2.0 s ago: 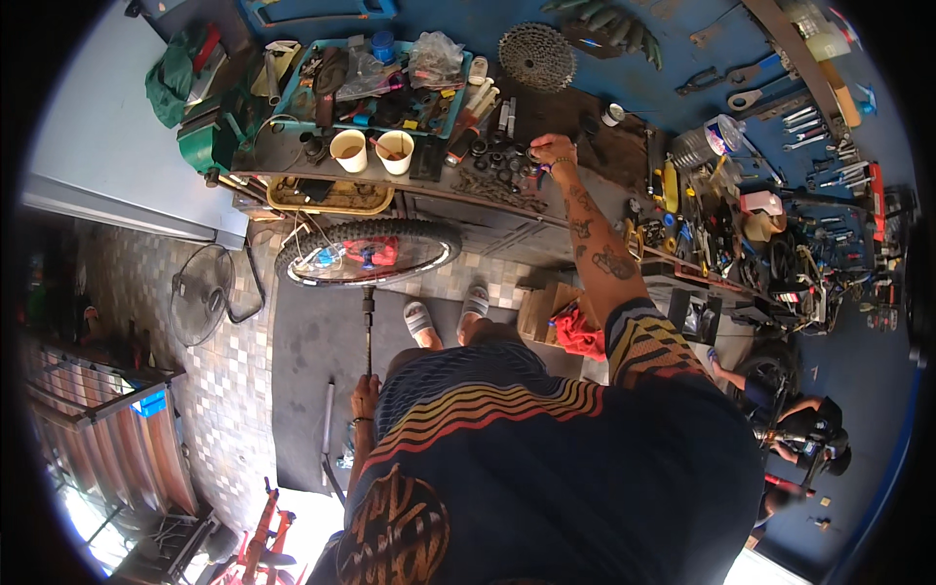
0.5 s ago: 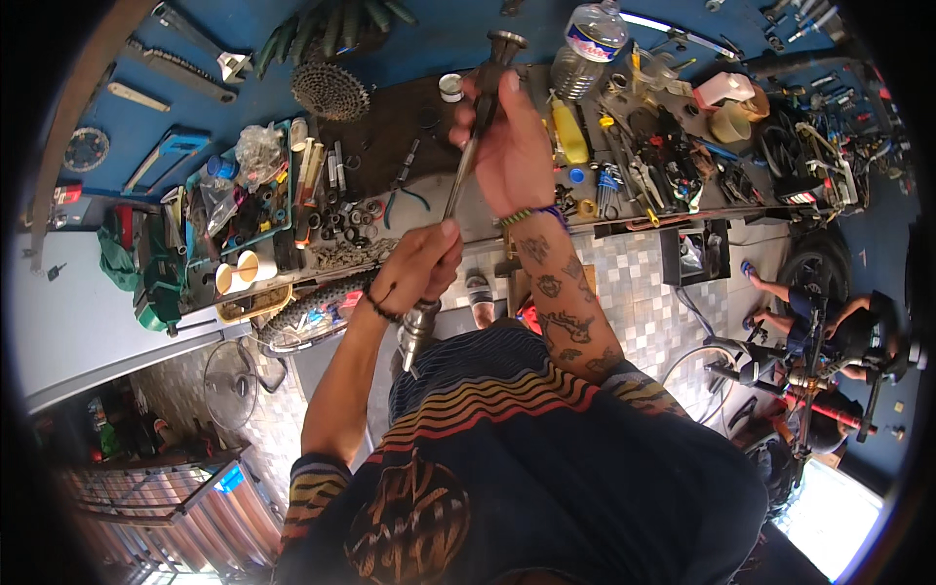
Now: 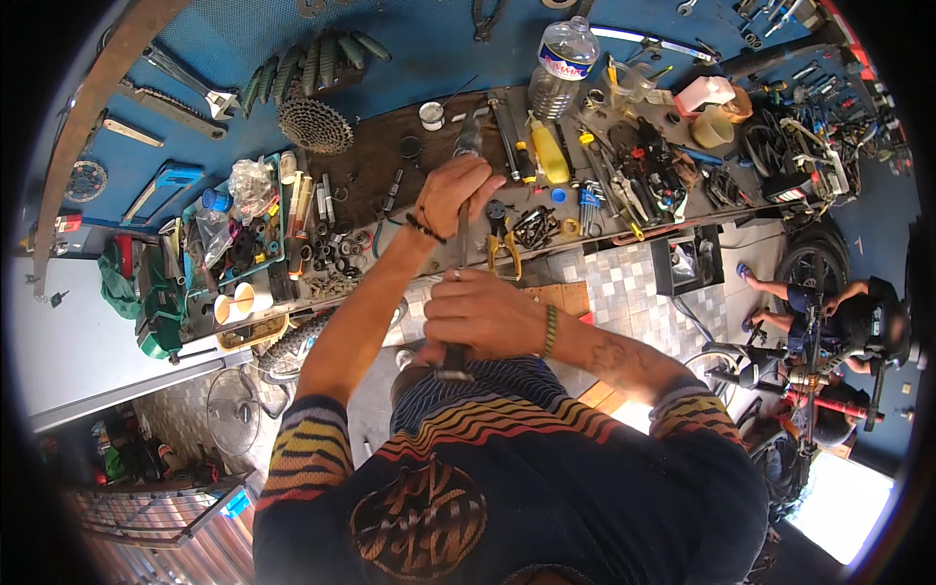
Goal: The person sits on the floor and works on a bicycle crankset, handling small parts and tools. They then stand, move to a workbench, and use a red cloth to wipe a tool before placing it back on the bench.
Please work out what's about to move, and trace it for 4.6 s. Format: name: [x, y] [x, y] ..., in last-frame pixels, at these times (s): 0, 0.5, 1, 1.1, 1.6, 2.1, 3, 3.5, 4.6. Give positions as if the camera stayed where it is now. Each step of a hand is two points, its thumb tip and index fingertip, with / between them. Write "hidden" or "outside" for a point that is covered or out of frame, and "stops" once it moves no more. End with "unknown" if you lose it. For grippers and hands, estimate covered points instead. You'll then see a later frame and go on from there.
steel slide hammer with T-handle: [464, 227] [468, 194] [463, 206] [462, 207] [461, 204] [467, 189] stops
dark metal bearing puller collet: [455, 358] [460, 323] [455, 315] [449, 313] [445, 316] [441, 323] [497, 332] [342, 262] [322, 334]
large adjustable wrench with black handle: [190, 82] [190, 82] hidden hidden hidden hidden [130, 140] [207, 366] [286, 403]
left hand: [500, 183]/[482, 184] [431, 229]/[427, 217] [448, 310]/[452, 304] [444, 309]/[460, 309] [432, 306]/[454, 316] [453, 331]/[444, 304] [202, 132]/[202, 136] [250, 334]/[264, 327] [320, 355]/[337, 360]
right hand: [443, 353]/[445, 335] [456, 316]/[451, 308] [469, 303]/[470, 288] [466, 296]/[458, 287] [446, 293]/[443, 286] [440, 348]/[435, 334] [486, 354]/[495, 344] [342, 296]/[337, 252] [345, 353]/[310, 325]

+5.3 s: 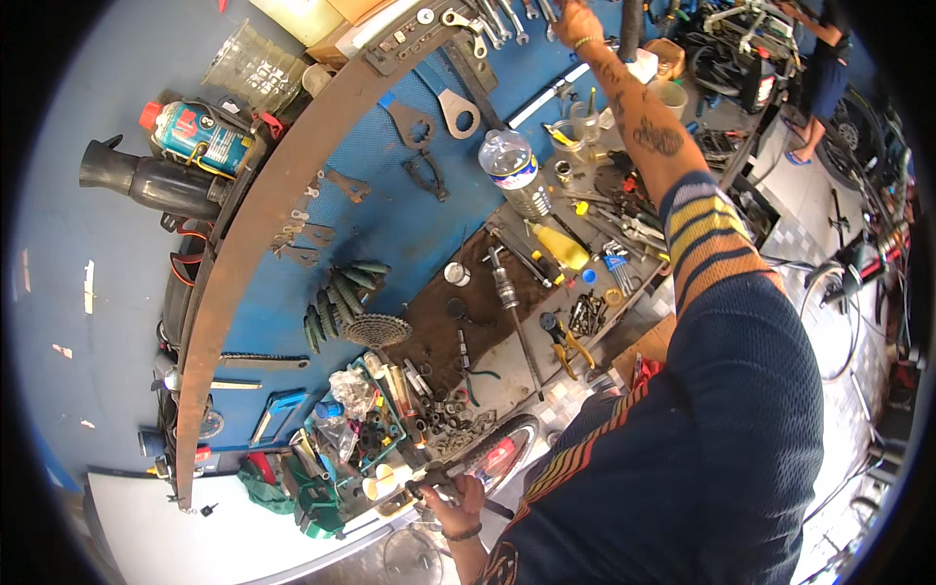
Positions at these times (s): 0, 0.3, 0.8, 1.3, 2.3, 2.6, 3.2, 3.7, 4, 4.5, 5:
dark metal bearing puller collet: [429, 484] [437, 521] [400, 431] [455, 381] [447, 374] [451, 368] [450, 364] [433, 366] [393, 377] [456, 386] [466, 393]
large adjustable wrench with black handle: [465, 497] [475, 521] [442, 432] [471, 407] [458, 416] [462, 409] [458, 397] [439, 399] [393, 426] [443, 441] [450, 450]
silver combination wrench: hidden [527, 31] [580, 196] [509, 344] [489, 384] [492, 379] [476, 372] [481, 361] [500, 329] [498, 355] [500, 357]
left hand: [412, 510]/[461, 506] [408, 516]/[460, 507] [380, 443]/[430, 429] [425, 373]/[466, 379] [423, 368]/[460, 379] [427, 365]/[465, 372] [426, 360]/[462, 371] [411, 362]/[440, 377] [372, 376]/[400, 398] [431, 386]/[458, 412] [441, 393]/[468, 420]
right hand: [514, 45]/[524, 41] [543, 9]/[553, 2] [580, 159]/[576, 173] [499, 343]/[495, 339] [508, 388]/[496, 374] [496, 401]/[510, 399] [479, 383]/[490, 390] [483, 372]/[494, 367] [505, 345]/[514, 338] [499, 380]/[498, 360] [475, 389]/[482, 387]

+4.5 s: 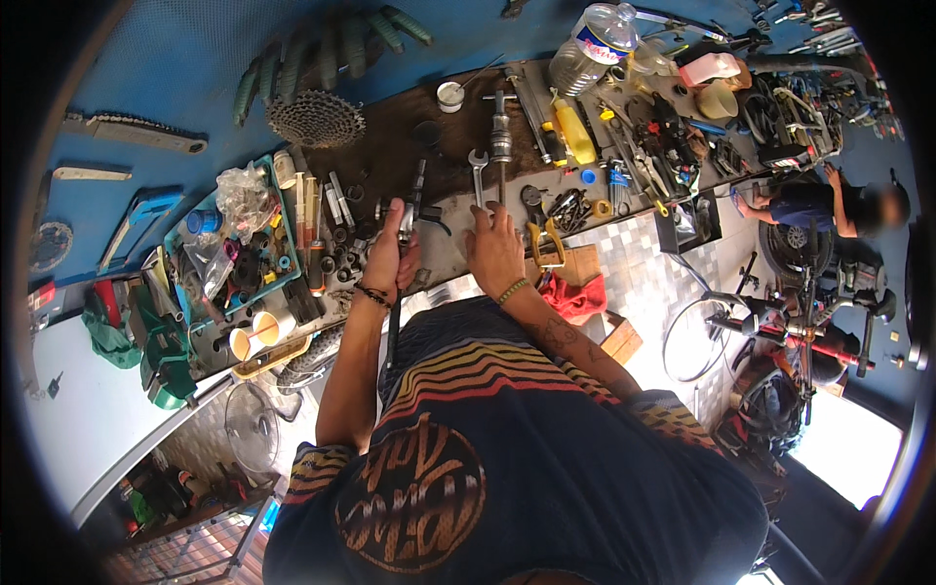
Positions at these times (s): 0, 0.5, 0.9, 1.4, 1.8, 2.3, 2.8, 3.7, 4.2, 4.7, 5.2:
dark metal bearing puller collet: [424, 214] [431, 226] [443, 253] [469, 250] [626, 271] [606, 356] [582, 405] [617, 338] [490, 397] [355, 442] hidden
large adjustable wrench with black handle: [399, 285] [403, 298] [410, 312] [433, 320] [450, 211] hidden hidden [478, 193] stops
red cloth: [573, 298] [573, 298] [573, 298] [573, 298] [573, 298] [573, 298] [562, 297] [515, 376] [472, 411] [423, 446] [414, 460]
left hand: [392, 200]/[410, 246] [403, 216]/[418, 261] [415, 235]/[423, 280] [447, 259]/[451, 299] [458, 157]/[460, 162] [544, 229]/[546, 220] [541, 296]/[541, 289] [549, 366]/[553, 339] [422, 428]/[437, 414] [372, 447]/[359, 421] [432, 451]/[403, 430]
right hand: [472, 227]/[479, 204] [449, 227]/[446, 227] [442, 275]/[452, 235] [480, 268]/[483, 269] [614, 286]/[599, 294] [599, 365]/[586, 368] [581, 410]/[566, 412] [603, 364]/[611, 349] [480, 424]/[465, 396] [484, 439]/[478, 421] [454, 477]/[448, 440]

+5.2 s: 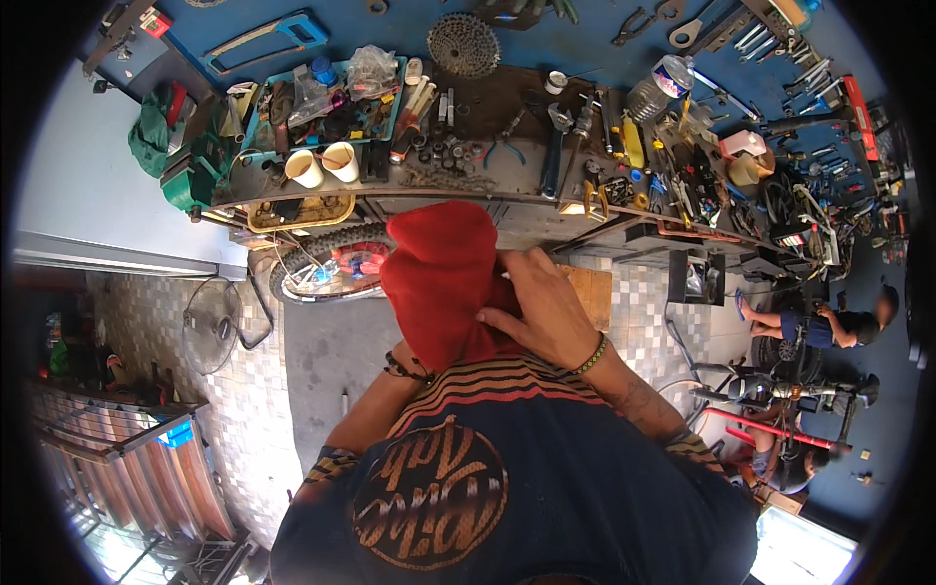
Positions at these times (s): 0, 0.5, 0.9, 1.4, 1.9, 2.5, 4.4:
dark metal bearing puller collet: hidden hidden hidden hidden hidden [589, 197] [497, 208]
large adjustable wrench with black handle: [556, 148] [556, 148] [556, 148] [556, 148] [556, 148] [556, 148] [602, 116]
red cloth: [446, 282] [443, 321] [439, 321] [458, 284] [516, 219] [557, 197] [499, 207]
left hand: [476, 270]/[462, 229] [485, 347]/[481, 302] [458, 332]/[454, 291] [472, 296]/[471, 258] [473, 218]/[484, 204] [567, 223]/[573, 186] [521, 208]/[501, 190]
right hand: [486, 310]/[499, 261] [475, 359]/[495, 325] [472, 354]/[486, 316] [498, 310]/[509, 283] [538, 245]/[542, 227] [586, 210]/[589, 179] [585, 124]/[582, 129]

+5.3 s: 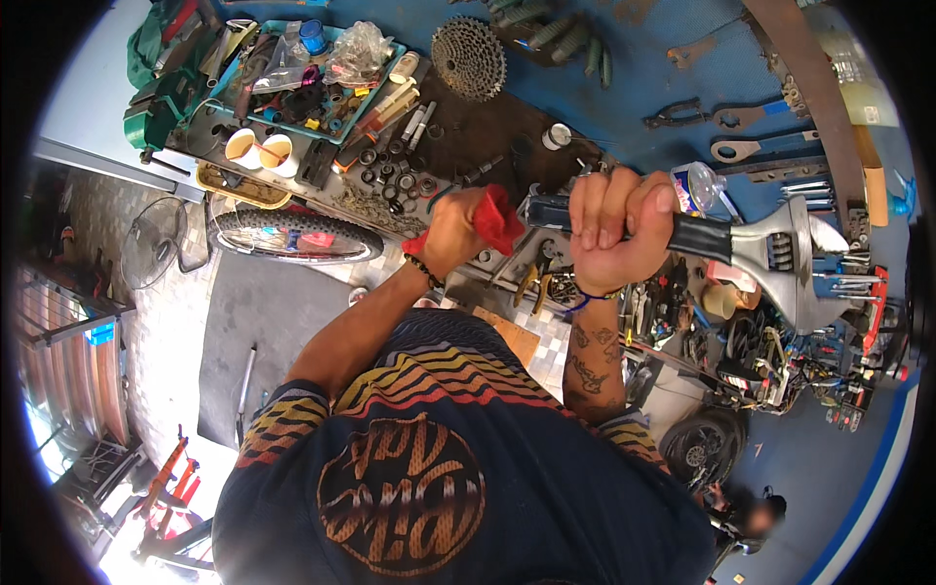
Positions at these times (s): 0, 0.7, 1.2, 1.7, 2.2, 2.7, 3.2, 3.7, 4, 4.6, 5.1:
dark metal bearing puller collet: hidden hidden hidden [484, 230] [456, 212] [434, 223] [413, 233] [392, 244] [407, 228] [437, 196] [406, 225]
large adjustable wrench with black handle: [702, 238] [650, 251] [662, 265] [580, 215] [580, 231] [578, 245] stops
red cloth: [490, 222] [496, 228] [502, 232] [493, 237] [474, 254] [460, 289] [412, 293] [362, 261] [379, 243] [278, 262] [302, 256]
small metal bearing ring: hidden hidden hidden hidden hidden [484, 257] [443, 161] hidden hidden hidden hidden
left hand: [513, 233]/[505, 209] [523, 230]/[512, 220] [518, 237]/[506, 226] [490, 263]/[476, 200] [466, 229]/[469, 211] [472, 275]/[478, 261] [388, 265]/[413, 263] [347, 242]/[366, 230] [363, 249]/[374, 231] [227, 237]/[256, 208] [261, 242]/[296, 228]
right hand: [626, 181]/[606, 211] [589, 207]/[573, 235] [618, 210]/[596, 232] [567, 226]/[576, 236] [565, 238]/[582, 242] [486, 271]/[477, 253] [425, 167]/[439, 161] [394, 255]/[392, 239] [400, 241]/[405, 228] [428, 212]/[451, 213] [388, 225]/[409, 215]

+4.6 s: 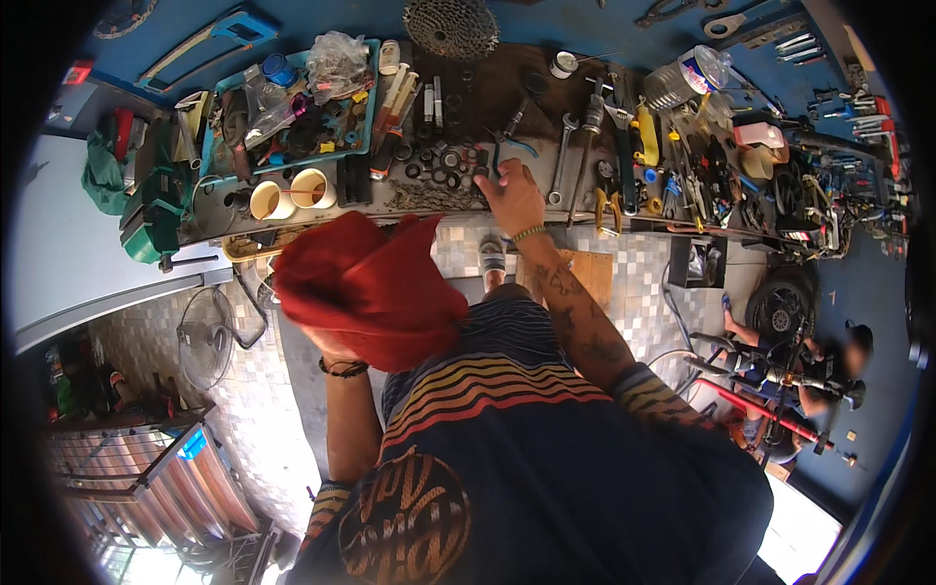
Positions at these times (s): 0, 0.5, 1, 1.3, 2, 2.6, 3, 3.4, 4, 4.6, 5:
steel slide hammer with T-handle: [588, 146] [588, 146] [588, 146] [588, 146] [588, 146] [588, 146] [588, 146] [588, 146] [573, 136] [556, 215] [520, 314]
dark metal bearing puller collet: [483, 161] [476, 198] hidden hidden hidden hidden hidden hidden hidden hidden hidden
red cloth: [366, 290] [385, 273] [515, 226] [515, 242] [516, 291] [542, 297] [585, 262] [655, 257] [671, 215] [649, 157] [655, 158]
left hand: [303, 291]/[314, 251] [341, 279]/[367, 250] [471, 204]/[486, 205] [501, 237]/[509, 230] [546, 259]/[543, 273] [569, 265]/[560, 277] [603, 272]/[594, 266] [589, 194]/[572, 191] [573, 163]/[560, 165] [523, 264]/[511, 267] [481, 346]/[466, 355]
right hand: [482, 179]/[502, 172] [461, 206]/[471, 189] [560, 231]/[570, 220] [545, 265]/[545, 258] [694, 258]/[689, 261] [671, 215]/[680, 213] [638, 256]/[649, 249] [677, 248]/[673, 247] [710, 202]/[700, 190] [680, 159]/[679, 160] [654, 256]/[640, 257]

